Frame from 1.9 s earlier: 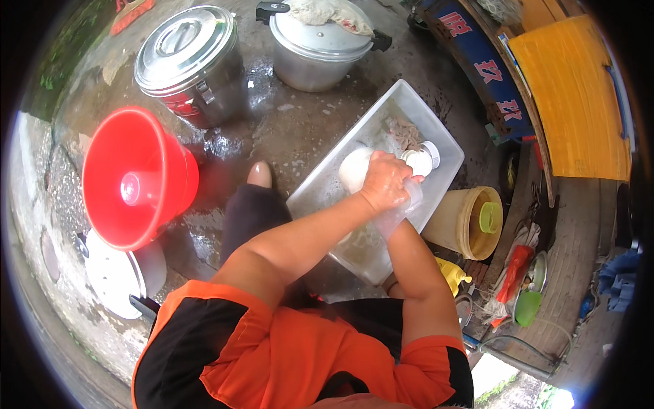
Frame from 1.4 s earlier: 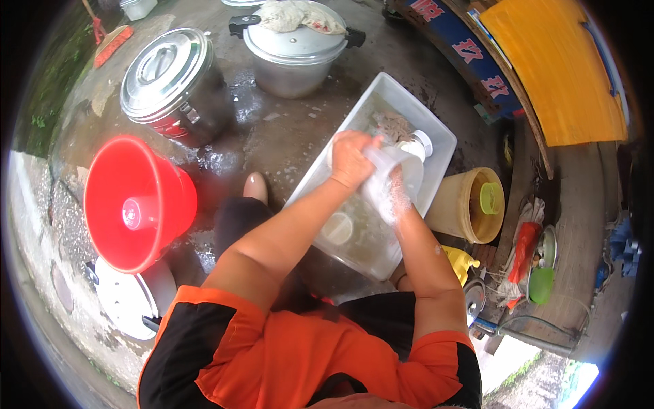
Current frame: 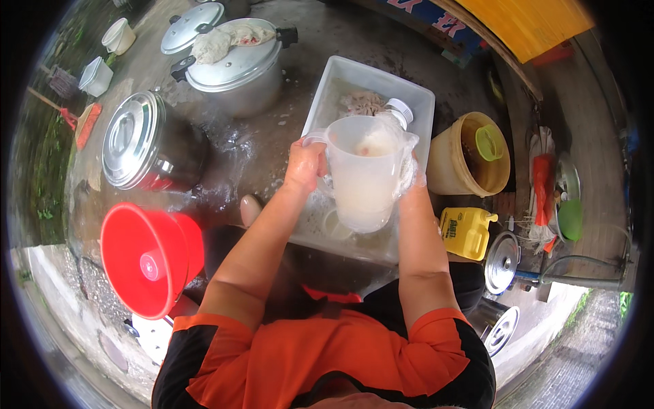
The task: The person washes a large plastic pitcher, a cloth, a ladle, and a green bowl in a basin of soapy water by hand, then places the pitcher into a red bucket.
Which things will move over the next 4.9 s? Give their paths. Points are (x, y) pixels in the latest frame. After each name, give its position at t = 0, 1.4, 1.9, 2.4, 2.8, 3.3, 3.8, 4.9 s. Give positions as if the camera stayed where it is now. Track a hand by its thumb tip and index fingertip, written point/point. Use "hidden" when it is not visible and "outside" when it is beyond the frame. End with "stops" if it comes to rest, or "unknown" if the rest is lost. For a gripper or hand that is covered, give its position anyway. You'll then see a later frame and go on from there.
translucent plastic pitcher: (365, 174) (346, 167) (331, 149) (337, 159) (337, 145) (332, 126) (336, 152) (335, 146)
white washing cloth: (396, 151) (377, 213) (366, 183) (365, 176) (359, 219) (381, 176) (369, 158) (413, 181)
left hand: (323, 146)/(330, 140) (339, 150)/(329, 155) (329, 148)/(334, 156) (330, 147)/(335, 159) (308, 133)/(310, 154) (298, 121)/(305, 142) (333, 143)/(338, 158) (350, 166)/(337, 168)
right hand: (402, 128)/(382, 125) (363, 219)/(376, 209) (373, 177)/(368, 171) (365, 169)/(372, 167) (355, 223)/(369, 217) (396, 174)/(392, 161) (367, 159)/(369, 156) (449, 175)/(430, 152)

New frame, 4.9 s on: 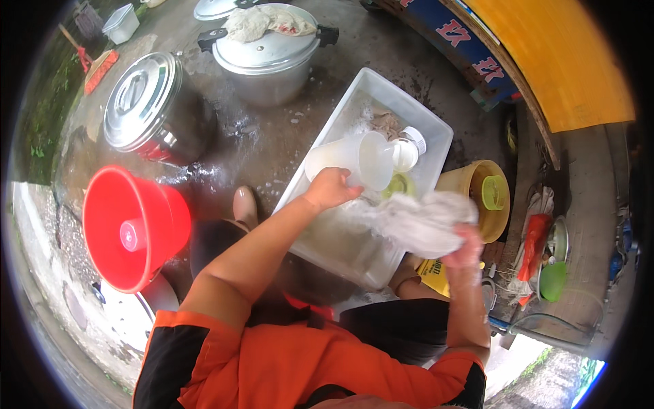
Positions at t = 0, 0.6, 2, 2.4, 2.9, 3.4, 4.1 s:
translucent plastic pitcher: (350, 164) (336, 183) (365, 189) (346, 186) (347, 187) (339, 194) (386, 174)
white washing cloth: (421, 222) (358, 208) (354, 204) (375, 187) (371, 211) (317, 168) (384, 135)
left hand: (361, 188)/(346, 186) (368, 159)/(351, 161) (351, 139)/(339, 154) (351, 148)/(340, 160) (350, 147)/(338, 159) (376, 177)/(360, 183) (360, 201)/(380, 186)
right hand: (458, 226)/(444, 197) (375, 184)/(357, 173) (354, 190)/(356, 186) (365, 193)/(369, 175) (364, 216)/(365, 194) (329, 164)/(324, 151) (398, 147)/(395, 136)

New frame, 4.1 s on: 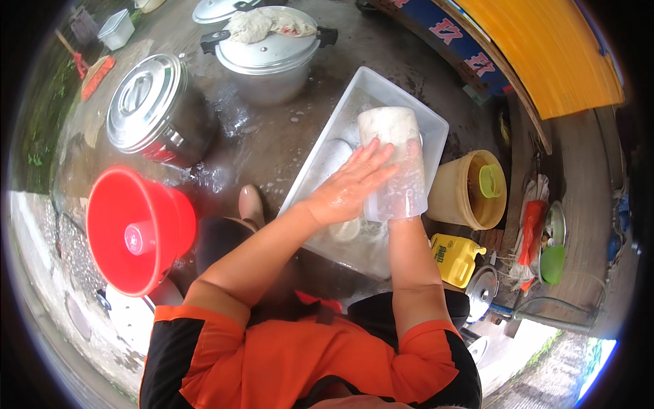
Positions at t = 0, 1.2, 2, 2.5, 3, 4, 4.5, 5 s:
translucent plastic pitcher: (392, 164) (375, 153) (357, 156) (380, 188) (370, 171) (385, 151) (370, 159) (385, 185)
white washing cloth: (387, 128) (375, 223) (385, 193) (410, 151) (390, 157) (367, 224) (400, 160) (349, 187)
left hand: (370, 189)/(389, 173) (366, 143)/(348, 127) (366, 167)/(366, 159) (383, 179)/(384, 194) (373, 163)/(371, 184) (374, 142)/(383, 162) (384, 161)/(378, 186) (375, 225)/(365, 219)
right hand: (401, 138)/(397, 128) (379, 219)/(379, 211) (386, 205)/(410, 178) (408, 152)/(426, 146) (382, 170)/(395, 155) (381, 214)/(377, 212) (389, 167)/(405, 150) (355, 194)/(348, 177)

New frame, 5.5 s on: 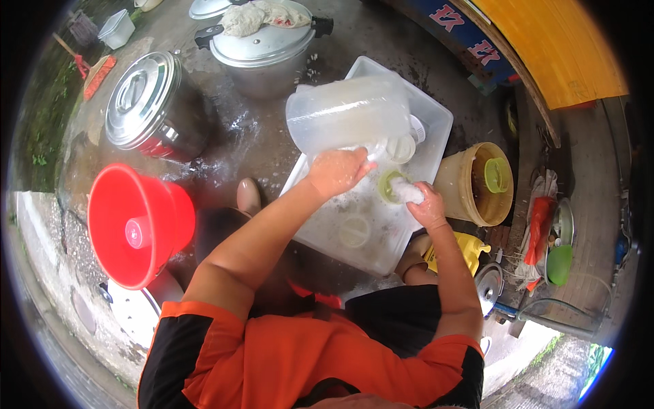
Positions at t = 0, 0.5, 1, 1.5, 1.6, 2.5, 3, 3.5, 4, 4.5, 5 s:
translucent plastic pitcher: (347, 116) (355, 140) (358, 161) (336, 140) (353, 132) (339, 132) (378, 163) (384, 171) (350, 182) (375, 145) (347, 130)
white washing cloth: (407, 192) (401, 169) (370, 132) (339, 204) (323, 204) (403, 172) (421, 147) (433, 146) (395, 175) (344, 197) (332, 212)
left hand: (372, 167)/(353, 163) (348, 148)/(333, 129) (359, 179)/(358, 143) (343, 158)/(332, 125) (345, 145)/(328, 116) (330, 122)/(309, 119) (366, 173)/(347, 139) (361, 201)/(361, 143) (365, 203)/(363, 164) (360, 169)/(348, 126) (342, 137)/(317, 118)
right hand: (408, 201)/(412, 184) (407, 185)/(419, 163) (375, 128)/(386, 112) (336, 209)/(343, 190) (327, 210)/(331, 193) (412, 186)/(417, 164) (430, 136)/(414, 125) (438, 144)/(434, 129) (390, 180)/(403, 164) (350, 177)/(354, 171) (346, 201)/(346, 196)

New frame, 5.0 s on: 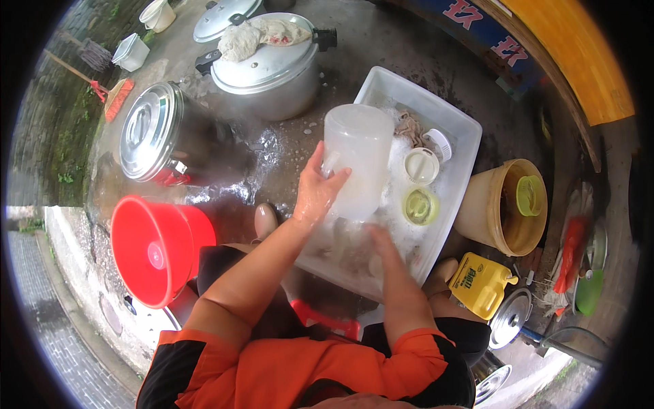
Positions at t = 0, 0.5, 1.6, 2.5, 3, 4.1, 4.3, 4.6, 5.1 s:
translucent plastic pitcher: (356, 161) (369, 181) (400, 255) (351, 160) (361, 167) (371, 188) (374, 219) (375, 228) (374, 231)
white washing cloth: (353, 237) (368, 145) (422, 184) (384, 235) (392, 273) (390, 259) (392, 228) (434, 194) (421, 185)
left hand: (348, 171)/(322, 148) (346, 154)/(357, 154) (379, 241)/(386, 201) (302, 143)/(317, 153) (296, 142)/(329, 152) (331, 159)/(369, 159) (374, 206)/(367, 162) (364, 212)/(370, 184) (362, 212)/(368, 178)
right hand: (367, 227)/(368, 219) (375, 156)/(394, 134) (437, 184)/(418, 178) (397, 237)/(398, 224) (431, 277)/(418, 244) (392, 269)/(405, 194) (389, 220)/(421, 149) (436, 166)/(447, 148) (427, 159)/(432, 142)

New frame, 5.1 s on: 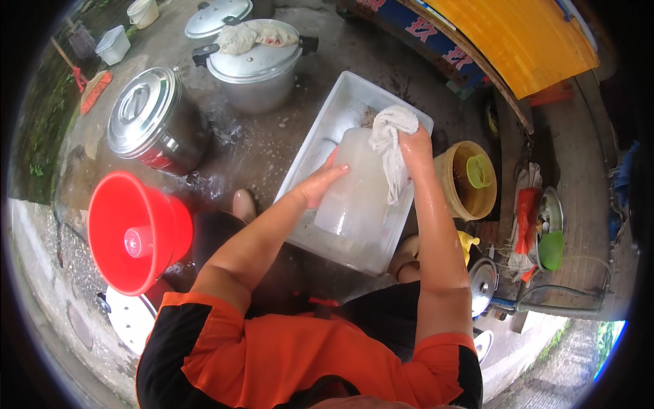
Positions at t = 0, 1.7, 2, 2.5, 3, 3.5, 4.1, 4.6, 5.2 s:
translucent plastic pitcher: (356, 186) (352, 141) (330, 157) (323, 165) (343, 127) (353, 141) (351, 148) (357, 141) (354, 139)
white washing cloth: (392, 140) (404, 160) (389, 151) (380, 169) (379, 206) (386, 217) stops
left hand: (349, 164)/(347, 148) (355, 180)/(358, 156) (345, 185)/(351, 169) (335, 192)/(342, 178) (319, 161)/(328, 136) (328, 175)/(340, 157) (326, 173)/(340, 156) (332, 166)/(344, 145) (331, 172)/(343, 149)
right hand: (394, 127)/(396, 118) (375, 170)/(395, 148) (362, 149)/(375, 137) (353, 151)/(361, 142) (378, 201)/(384, 196) (393, 162)/(397, 147) (397, 164)/(396, 163) (408, 149)/(402, 131) (401, 145)/(402, 133)

